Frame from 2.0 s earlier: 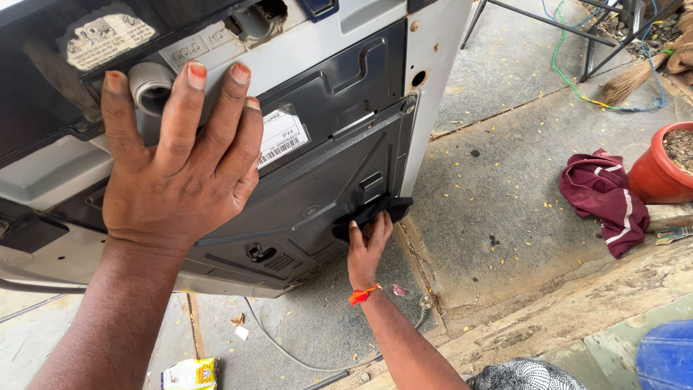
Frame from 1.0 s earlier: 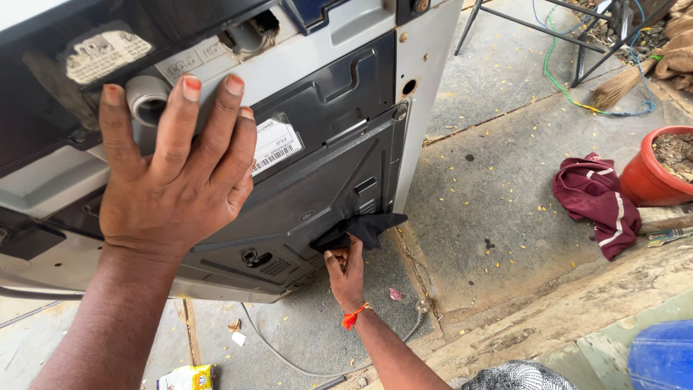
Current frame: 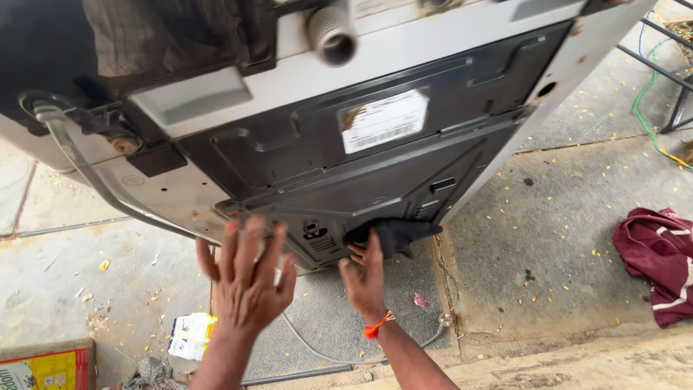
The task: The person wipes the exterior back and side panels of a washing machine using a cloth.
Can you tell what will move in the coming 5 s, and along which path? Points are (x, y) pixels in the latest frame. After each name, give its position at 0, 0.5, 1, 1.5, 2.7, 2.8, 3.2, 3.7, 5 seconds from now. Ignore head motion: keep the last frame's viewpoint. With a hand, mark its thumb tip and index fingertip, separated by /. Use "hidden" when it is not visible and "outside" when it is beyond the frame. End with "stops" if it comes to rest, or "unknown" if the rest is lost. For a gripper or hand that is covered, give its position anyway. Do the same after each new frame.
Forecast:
black wiping cloth: (393, 234) (364, 242) (352, 242) (347, 239) (351, 249) (347, 246) (367, 239) (402, 218) (358, 246)
left hand: (292, 252)/(284, 220) (292, 274)/(276, 235) (297, 282)/(272, 239) (298, 282)/(271, 238) (300, 284)/(271, 237) stops
right hand: (348, 258)/(377, 226) (335, 267)/(360, 232) (324, 270)/(331, 246) (324, 271)/(325, 248) (346, 264)/(341, 254) (356, 254)/(354, 237) (330, 264)/(345, 231) (375, 243)/(395, 213) (339, 253)/(377, 229)

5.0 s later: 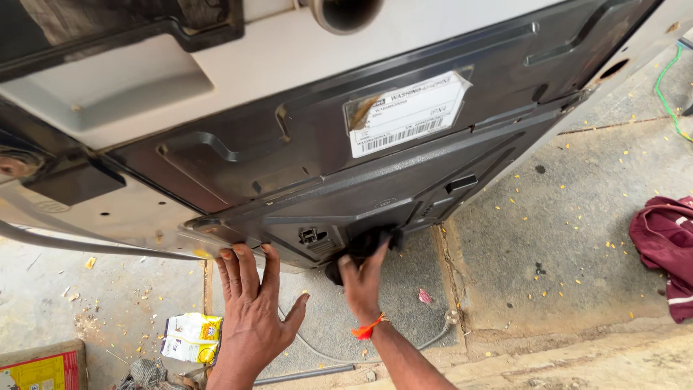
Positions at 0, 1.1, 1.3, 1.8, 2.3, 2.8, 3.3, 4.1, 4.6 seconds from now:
black wiping cloth: (366, 247) (382, 245) (402, 231) (414, 225) (416, 219) (379, 234) (420, 220) (332, 264) (357, 362)
left hand: (305, 297)/(265, 246) (304, 297)/(260, 247) (304, 298)/(261, 247) (305, 298)/(262, 247) (305, 299)/(261, 249) (307, 303)/(263, 251) (308, 302)/(264, 251) (308, 299)/(265, 243) (347, 379)/(339, 358)
right hand: (345, 257)/(386, 227) (392, 238)/(402, 223) (389, 237)/(403, 214) (387, 243)/(403, 220) (386, 243)/(397, 221) (342, 260)/(346, 240) (387, 238)/(396, 216) (340, 269)/(344, 244) (420, 338)/(384, 311)

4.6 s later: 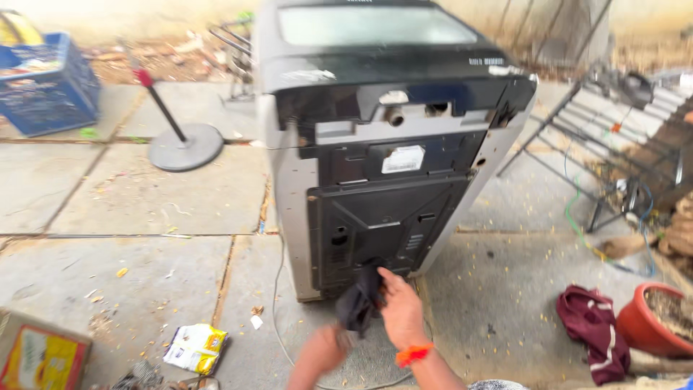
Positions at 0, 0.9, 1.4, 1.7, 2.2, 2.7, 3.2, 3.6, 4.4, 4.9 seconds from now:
black wiping cloth: (361, 299) (401, 369) (317, 346) (327, 311) (335, 301) (319, 271) (308, 245) (266, 222) (274, 246) (278, 221)
left hand: (346, 337)/(341, 326) outside (323, 323)/(333, 320) (319, 298)/(327, 291) (315, 296)/(327, 287) (310, 262)/(316, 258) (309, 231)/(323, 238) (294, 213)/(281, 202) (288, 243)/(293, 236) (301, 225)/(262, 217)
right hand: (399, 280)/(379, 272) (453, 333)/(424, 312) (322, 354)/(312, 328) (308, 223)/(296, 202) (294, 197)/(269, 180) (298, 202)/(271, 178) (295, 203)/(268, 180) (295, 194)/(269, 182) (364, 292)/(359, 273) (366, 286)/(363, 276)

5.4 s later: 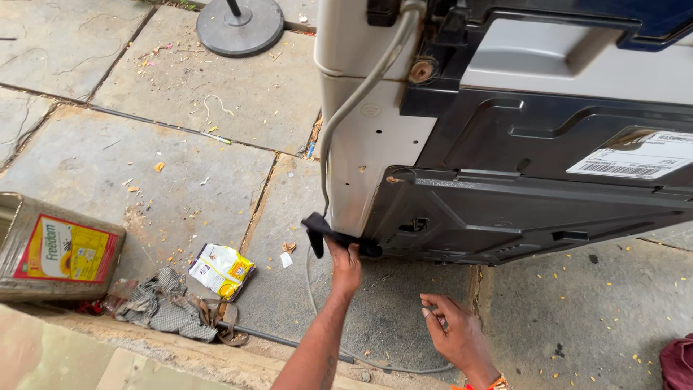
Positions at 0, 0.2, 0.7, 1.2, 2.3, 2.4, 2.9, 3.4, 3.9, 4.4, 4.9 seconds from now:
black wiping cloth: (336, 236) (333, 231) (328, 209) (337, 236) (342, 248) (352, 253) (359, 248) (358, 251) (381, 294) outside outside
left hand: (353, 241)/(329, 227) (349, 240)/(339, 223) (346, 220)/(335, 201) (345, 248)/(330, 223) (356, 244)/(361, 250) (366, 242)/(370, 248) (301, 221)/(344, 220) (320, 234)/(341, 231) (385, 295)/(381, 274) outside outside
right hand: (426, 311)/(425, 297) (424, 312)/(423, 298) (424, 314)/(422, 302) (416, 314)/(413, 303) (416, 314)/(413, 302) (418, 314)/(416, 303) (417, 317)/(415, 303) (416, 314)/(415, 303) (413, 324)/(412, 314) outside/(379, 371) outside

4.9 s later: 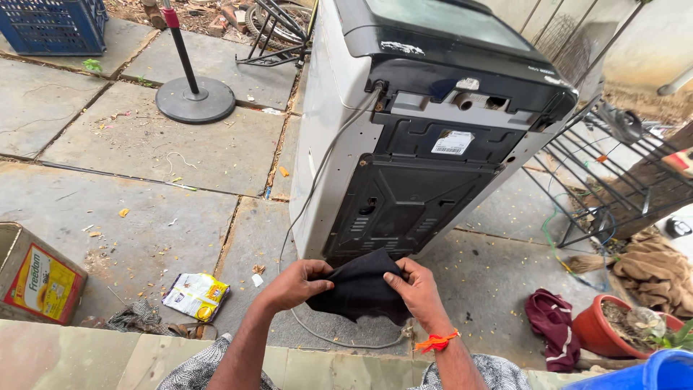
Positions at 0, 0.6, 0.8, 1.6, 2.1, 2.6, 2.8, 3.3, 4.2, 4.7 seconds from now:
black wiping cloth: (360, 288) (352, 299) (342, 294) (355, 285) (373, 284) (381, 261) (375, 268) (387, 260) (390, 285) (386, 268)
left hand: (331, 287)/(334, 281) (343, 273)/(341, 267) (338, 267)/(334, 264) (312, 246)/(316, 244) (314, 273)/(319, 253) (297, 267)/(297, 258) (282, 269)/(285, 262) (279, 237)/(280, 240) stops
right hand: (386, 275)/(388, 277) (359, 291)/(359, 283) (364, 305)/(368, 300) (373, 282)/(364, 271) (411, 256)/(403, 243) (453, 227)/(447, 222) (453, 246)/(451, 242) (494, 238)/(487, 236) (505, 260)/(504, 258) (493, 262)/(489, 262)

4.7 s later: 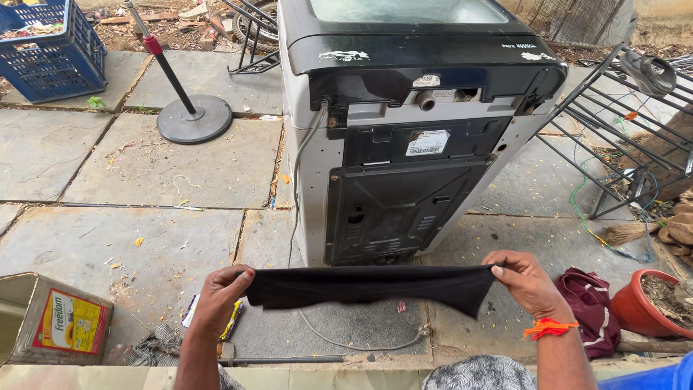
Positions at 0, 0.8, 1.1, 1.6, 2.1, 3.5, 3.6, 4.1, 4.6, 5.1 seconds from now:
black wiping cloth: (370, 288) (367, 303) (365, 317) (353, 314) (343, 324) (354, 318) (356, 318) (350, 316) (357, 320) (360, 320)
left hand: (252, 271)/(258, 274) (342, 271)/(336, 274) (358, 282)/(357, 283) (356, 296)/(356, 282) (343, 301)/(356, 292) (338, 288)/(331, 285) (338, 288)/(328, 286) (331, 285)/(328, 269) (325, 281)/(323, 268) (333, 286)/(332, 289)
right hand: (494, 269)/(489, 268) (391, 280)/(394, 275) (366, 287)/(368, 281) (364, 292)/(358, 279) (359, 298)/(356, 283) (344, 295)/(346, 289) (346, 294)/(348, 288) (345, 296)/(349, 290) stops

